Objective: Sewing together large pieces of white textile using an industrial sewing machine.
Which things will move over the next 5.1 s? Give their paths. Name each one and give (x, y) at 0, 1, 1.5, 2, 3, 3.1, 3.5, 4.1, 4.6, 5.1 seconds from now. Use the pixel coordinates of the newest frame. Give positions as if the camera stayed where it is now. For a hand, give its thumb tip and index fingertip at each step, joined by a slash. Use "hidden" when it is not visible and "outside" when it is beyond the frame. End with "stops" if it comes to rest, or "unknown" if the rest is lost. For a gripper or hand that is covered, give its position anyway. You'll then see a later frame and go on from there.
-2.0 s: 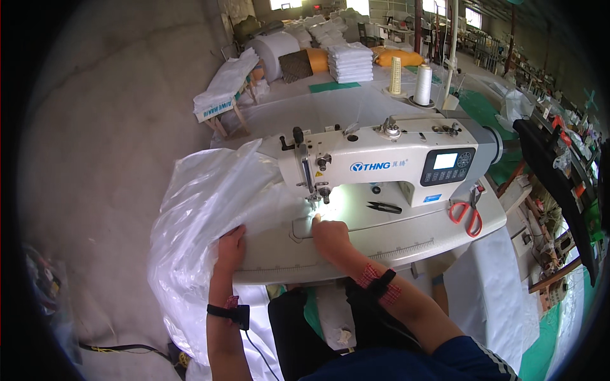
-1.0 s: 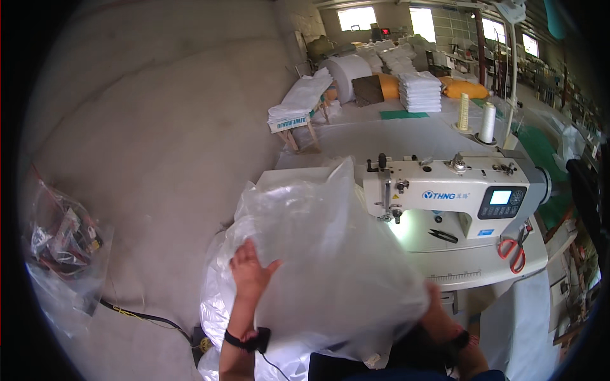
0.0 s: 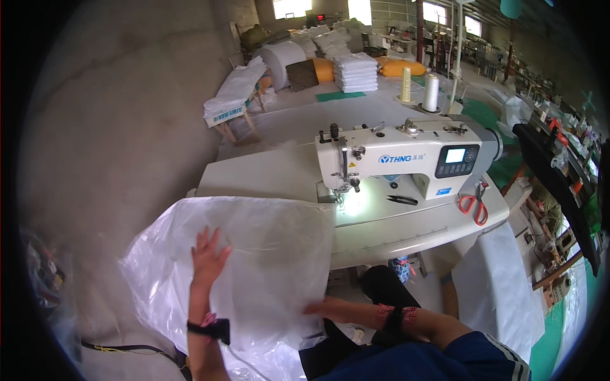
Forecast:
translucent plastic sheet: (243, 276) hidden hidden hidden (315, 241) stops
stack of white woven sheets: (496, 291) (499, 311) (494, 311) (496, 312) (490, 300) (489, 302) (490, 298) (495, 283) (499, 291) (491, 285)
left hand: (228, 251)/(216, 232) (364, 310)/(359, 302) (365, 303)/(357, 300) (381, 308)/(378, 301) (382, 319)/(380, 312) (378, 319)/(377, 313) (379, 318)/(380, 311) (376, 320)/(373, 316) (389, 310)/(387, 303) (371, 318)/(367, 311)
right hand: (305, 310)/(298, 308) (501, 380)/outside outside outside (476, 376)/(468, 378) (475, 378)/(464, 377) (473, 369)/(474, 366) (522, 349)/(517, 362) (517, 352)/(510, 357) (511, 359)/(503, 362)

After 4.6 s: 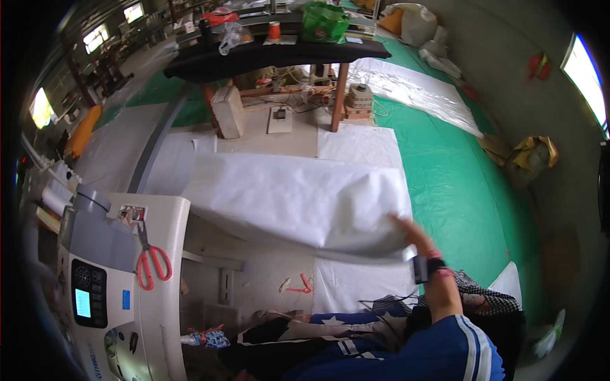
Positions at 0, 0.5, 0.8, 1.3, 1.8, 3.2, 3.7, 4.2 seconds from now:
stack of white woven sheets: (300, 202) (289, 204) (288, 207) (291, 197) (306, 210) (306, 210) (306, 210) hidden
white woven fabric sheet: hidden hidden hidden hidden hidden (287, 249) (259, 329) outside
left hand: (252, 377)/(246, 371) outside outside outside outside (229, 366)/(216, 352) outside/(224, 374) unknown
right hand: (392, 217)/(392, 221) (397, 218)/(394, 225) (375, 196)/(380, 193) (200, 215)/(201, 197) (226, 271)/(214, 259) (250, 332)/(247, 327) (307, 283)/(299, 249) (304, 149)/(304, 151)

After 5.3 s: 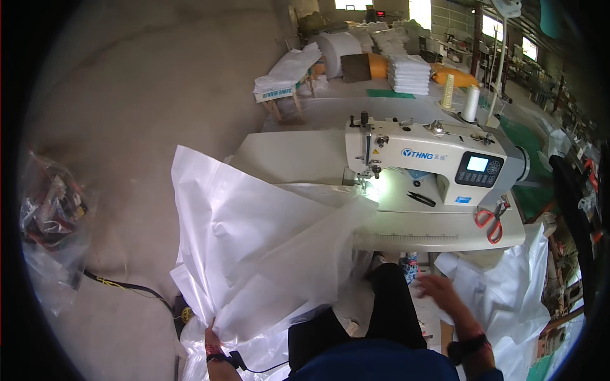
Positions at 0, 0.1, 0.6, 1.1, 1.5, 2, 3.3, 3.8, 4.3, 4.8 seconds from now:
translucent plastic sheet: (334, 267) (334, 267) (334, 267) (334, 267) (334, 267) (363, 232) (359, 236) (357, 241) (361, 247) (368, 252)
white woven fabric sheet: (257, 243) (259, 242) (273, 254) (293, 253) (270, 246) (279, 251) (275, 251) (274, 252) (277, 252) (285, 250)
left hand: (214, 320)/(220, 321) (216, 323)/(216, 323) (230, 244)/(223, 229) (319, 174)/(320, 164) (332, 185)/(321, 181) (318, 201)/(315, 197) (341, 192)/(341, 190) (349, 190)/(346, 192) (353, 188)/(350, 193) (359, 191)/(355, 194)
right hand: (425, 287)/(419, 282) (370, 272)/(367, 262) (328, 261)/(328, 251) (328, 269)/(320, 255) (317, 281)/(319, 282) (353, 278)/(358, 273) (348, 196)/(347, 199) (351, 196)/(353, 200) (351, 206)/(356, 199) (356, 207)/(359, 203)

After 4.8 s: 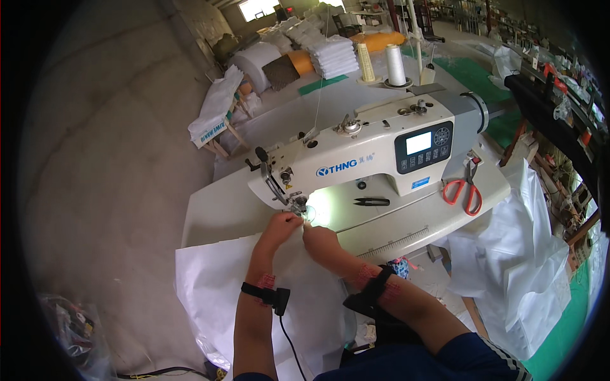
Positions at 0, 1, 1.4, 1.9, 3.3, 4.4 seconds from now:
translucent plastic sheet: (322, 295) (321, 305) (321, 303) (321, 306) (326, 312) (277, 339)
white woven fabric sheet: (255, 307) (249, 303) (249, 300) (248, 300) (248, 304) (238, 288)
left hand: (302, 221)/(300, 223) (307, 237)/(310, 228) (306, 232)/(304, 221) (305, 229)/(304, 223) (309, 240)/(308, 231) (256, 244)/(253, 229)
right hand: (307, 236)/(309, 230) (312, 246)/(312, 243) (312, 245)/(312, 240) (311, 250)/(312, 245) (313, 205)/(312, 202) (328, 366)/(320, 361)

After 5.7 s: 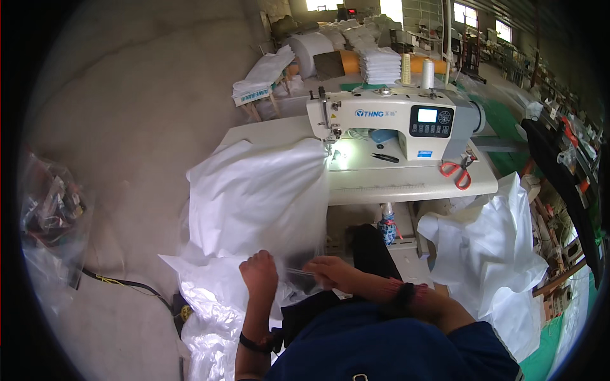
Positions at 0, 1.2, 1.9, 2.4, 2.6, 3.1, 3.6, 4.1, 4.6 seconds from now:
translucent plastic sheet: (281, 267) (303, 269) (259, 276) (206, 268) (211, 281) (210, 292) (218, 312) (215, 315) (216, 318)
white woven fabric sheet: (255, 205) (261, 201) (255, 203) (253, 185) (252, 196) (251, 206) (256, 216) stops
left hand: (269, 257)/(267, 258) (278, 274)/(277, 255) (263, 249)/(260, 251) (250, 238)/(250, 236) (256, 258)/(263, 248) (270, 261)/(273, 252) (294, 269)/(297, 269) (308, 272)/(306, 269) (311, 268)/(311, 269)
right hand: (313, 265)/(307, 270) (337, 287)/(337, 292) (255, 313)/(253, 309) (223, 263)/(217, 249) (278, 295)/(279, 290) (275, 297)/(270, 288) (287, 340)/(287, 338) (313, 316)/(308, 317) (306, 292)/(311, 298)

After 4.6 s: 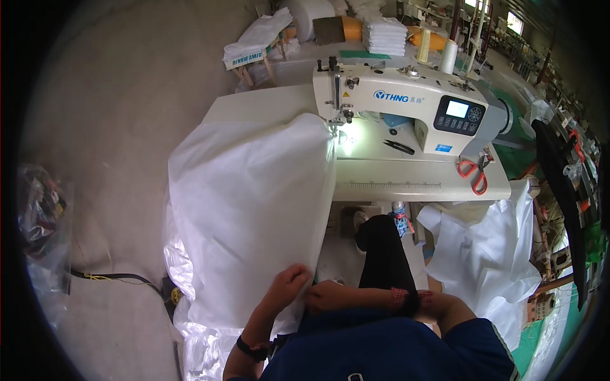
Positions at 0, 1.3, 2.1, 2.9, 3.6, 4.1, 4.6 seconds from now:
translucent plastic sheet: (210, 333) (201, 308) (225, 290) (261, 241) (260, 223) (274, 236) (264, 277)
white woven fabric sheet: (250, 214) (252, 202) (254, 170) (254, 144) (246, 132) (245, 134) (259, 148)
left hand: (310, 276)/(309, 274) (330, 259)/(323, 261) (297, 210)/(296, 205) (232, 153)/(224, 146) (241, 166)/(237, 152) (297, 156)/(297, 131) (278, 203)/(275, 204)
right hand: (304, 301)/(310, 304) (334, 193)/(340, 173) (332, 193)/(338, 171) (331, 165)/(335, 166) (277, 256)/(266, 256) (320, 243)/(325, 242) (304, 232)/(312, 230)

